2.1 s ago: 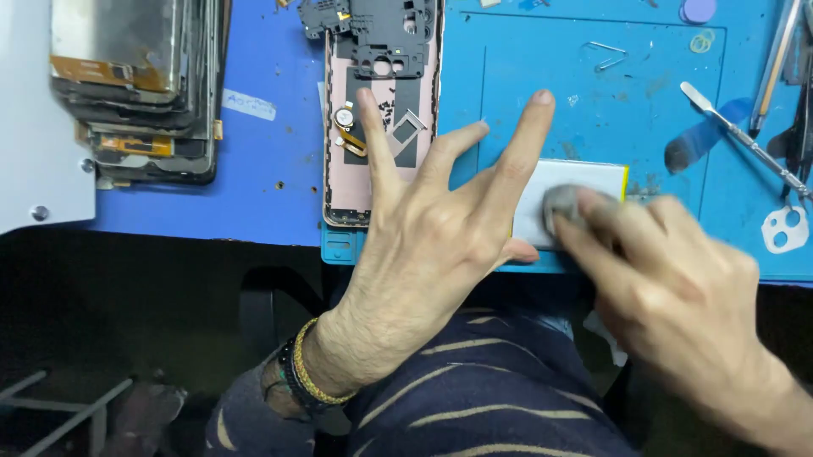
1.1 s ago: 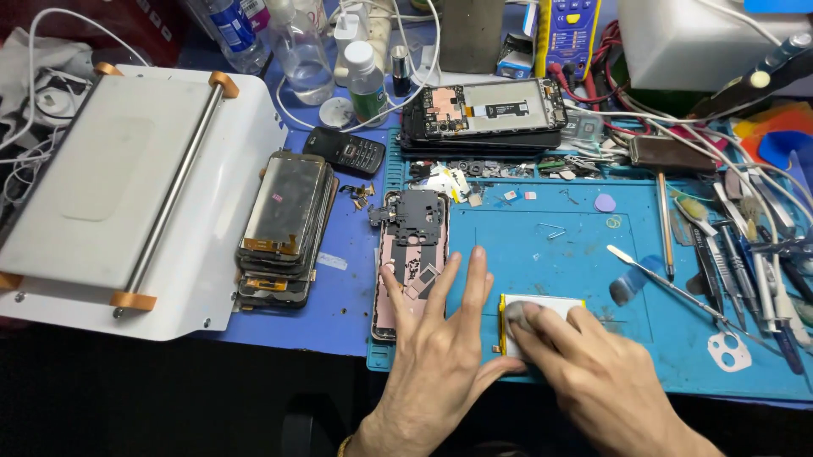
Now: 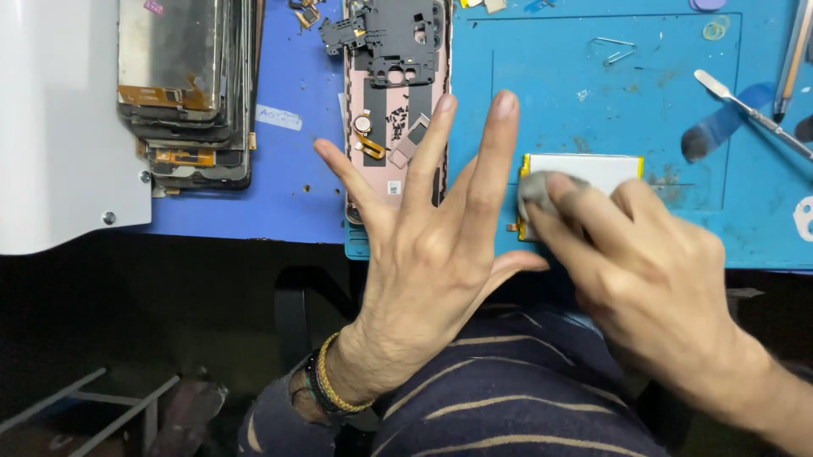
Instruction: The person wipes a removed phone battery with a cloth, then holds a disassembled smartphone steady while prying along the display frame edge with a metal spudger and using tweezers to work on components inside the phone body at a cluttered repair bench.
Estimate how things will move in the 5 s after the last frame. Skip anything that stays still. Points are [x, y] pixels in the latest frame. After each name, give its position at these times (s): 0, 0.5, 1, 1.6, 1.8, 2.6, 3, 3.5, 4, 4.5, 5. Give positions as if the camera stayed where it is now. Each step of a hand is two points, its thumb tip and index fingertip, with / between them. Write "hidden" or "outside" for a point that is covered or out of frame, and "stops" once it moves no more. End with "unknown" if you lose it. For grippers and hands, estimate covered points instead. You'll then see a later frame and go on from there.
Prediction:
grey wiping cloth: [541, 193] [555, 152] [559, 199] [559, 159] [569, 193] [573, 180] [557, 160] [591, 178] [644, 181] [625, 159] [618, 173]
left hand: [545, 260]/[505, 115] [546, 290]/[518, 148] [557, 268]/[523, 153] [570, 252]/[509, 172] [564, 247]/[504, 170] [494, 223]/[491, 189] [498, 219]/[498, 176] [503, 219]/[510, 182] [523, 223]/[517, 183] [548, 256]/[524, 179] [551, 257]/[518, 180]
right hand: [569, 230]/[545, 187] [575, 207]/[540, 169] [585, 247]/[543, 204] [586, 222]/[549, 183] [605, 232]/[551, 198] [613, 232]/[545, 181] [596, 223]/[530, 175] [625, 195]/[587, 183] [670, 230]/[635, 188] [667, 225]/[612, 173] [657, 231]/[611, 179]

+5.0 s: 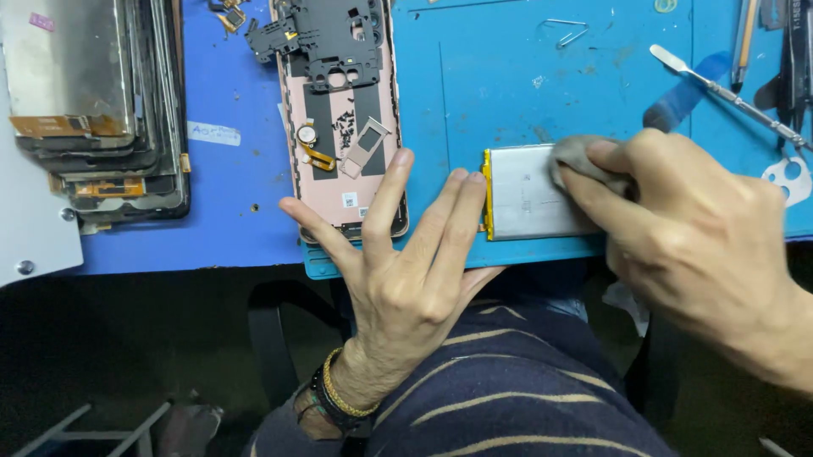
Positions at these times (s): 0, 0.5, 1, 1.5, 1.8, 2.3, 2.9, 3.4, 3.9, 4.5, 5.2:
yellow-edged phone battery: [550, 190] [550, 190] [550, 190] [550, 190] [550, 190] [550, 190] [536, 189] [585, 197] [608, 174] [598, 165] [637, 97]
grey wiping cloth: [579, 160] [600, 151] [580, 222] [543, 235] [545, 228] [763, 179] [786, 235] [690, 245] [769, 303] [751, 255] [734, 245]
left hand: [519, 255]/[475, 180] [515, 252]/[475, 176] [507, 250]/[471, 171] [517, 249]/[473, 173] [521, 260]/[481, 177] [595, 257]/[551, 110] [571, 276]/[554, 149] [607, 262]/[626, 228] [596, 247]/[669, 214] [553, 238]/[620, 235] [494, 149]/[505, 126]
right hand: [625, 217]/[572, 168] [643, 205]/[596, 156] [603, 271]/[554, 228] [572, 279]/[532, 240] [569, 279]/[537, 248] [779, 202]/[787, 152] [726, 199]/[753, 214] [626, 239]/[660, 236] [737, 251]/[784, 267] [795, 197]/[687, 230] [760, 170]/[719, 189]

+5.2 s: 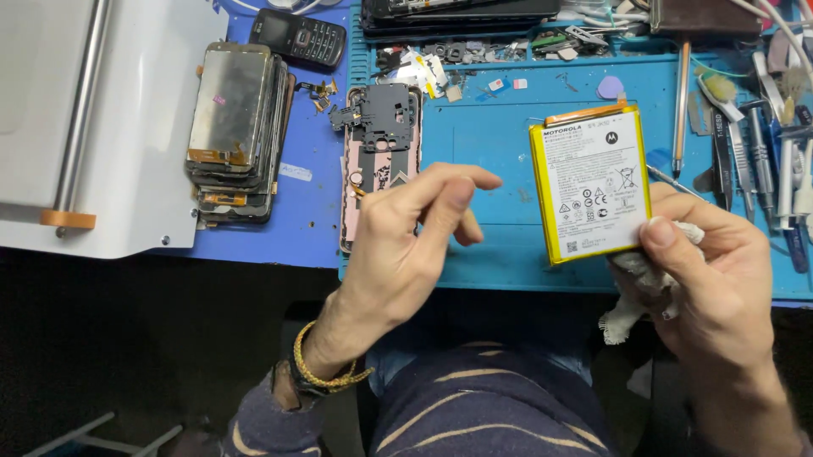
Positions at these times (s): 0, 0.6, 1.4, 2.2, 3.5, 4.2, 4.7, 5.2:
yellow-edged phone battery: [592, 184] [553, 212] [544, 218] [528, 271] [384, 190] stops
grey wiping cloth: [648, 277] [669, 275] [637, 253] [613, 257] [443, 212] [451, 191] [627, 231] [639, 249]
left hand: [468, 184]/[479, 177] [511, 228]/[521, 232] [501, 249]/[507, 239] [469, 285]/[470, 280] [272, 211]/[255, 191] [315, 210]/[308, 192] [419, 103]/[407, 11] outside
right hand: [653, 224]/[635, 239] [650, 236]/[664, 258] [584, 225]/[584, 207] [585, 213]/[582, 219] [397, 193]/[414, 178] [411, 185]/[411, 165] [610, 213]/[605, 193] [619, 235]/[614, 215]

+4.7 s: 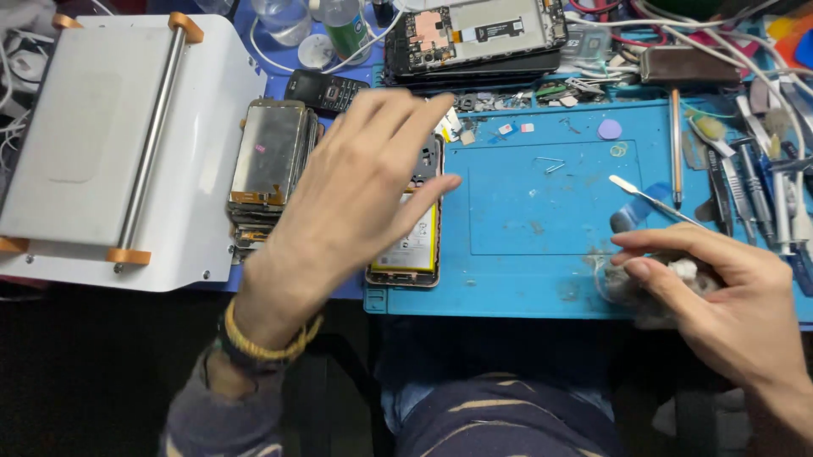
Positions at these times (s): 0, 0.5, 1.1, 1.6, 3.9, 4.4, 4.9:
grey wiping cloth: [648, 282] [655, 299] [652, 299] [662, 303] hidden hidden hidden
phone display frame with circuit board: [483, 30] [483, 30] [486, 25] [580, 21] [540, 275] stops
left hand: [444, 169]/[434, 95] [506, 57]/outside [500, 52]/outside [614, 20]/outside [543, 381]/[558, 269] [510, 385]/[523, 388] [560, 438]/[539, 419]
right hand: [630, 264]/[623, 244] [640, 285]/[634, 265] [631, 287]/[625, 270] [648, 281]/[639, 266] unknown

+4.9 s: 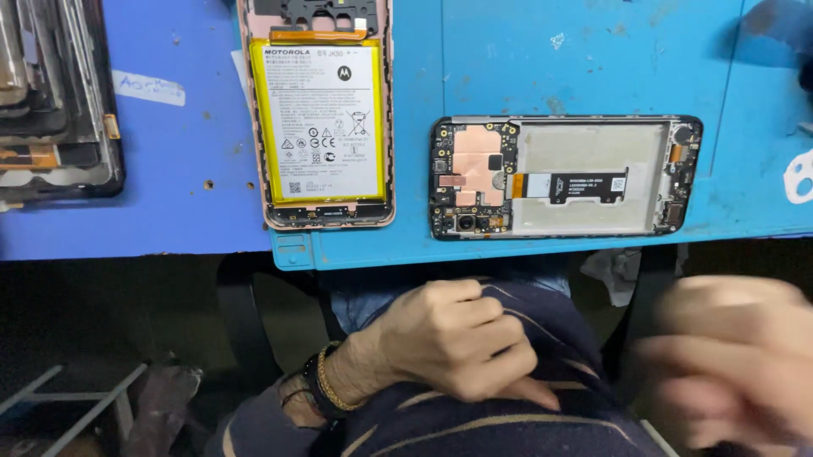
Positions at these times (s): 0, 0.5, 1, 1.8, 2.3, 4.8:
left hand: [544, 371]/[518, 346] [539, 382]/[500, 370] [525, 373]/[495, 351] [476, 383]/[477, 370] [440, 403]/[428, 354] [547, 238]/[574, 123]
right hand: [707, 371]/[719, 295] [497, 430]/[451, 341] [624, 410]/[548, 373] [686, 304]/[717, 341] [682, 321]/[700, 345] unknown

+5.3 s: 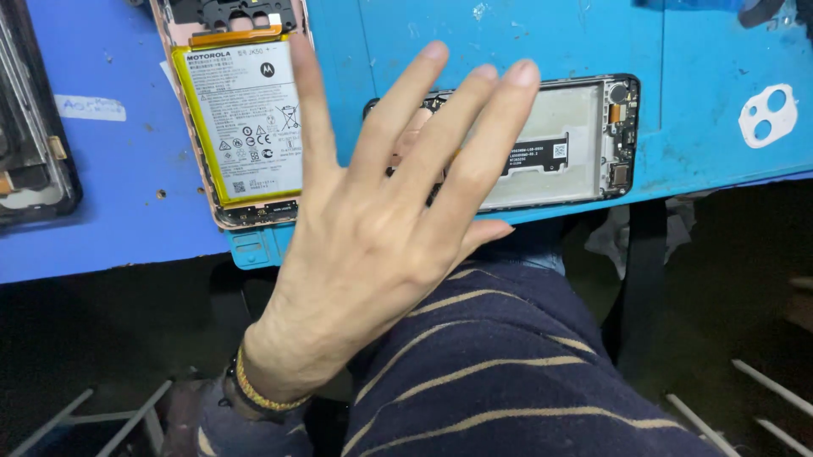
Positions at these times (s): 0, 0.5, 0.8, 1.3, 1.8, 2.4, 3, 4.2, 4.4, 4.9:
metal spudger: hidden [757, 176] [697, 199] [685, 191] [682, 201] [675, 207] stops
left hand: [498, 235]/[510, 94] [496, 225]/[522, 63] [485, 214]/[510, 54] [489, 214]/[485, 72] [493, 215]/[484, 78] [496, 212]/[487, 70] [490, 213]/[484, 77] stops

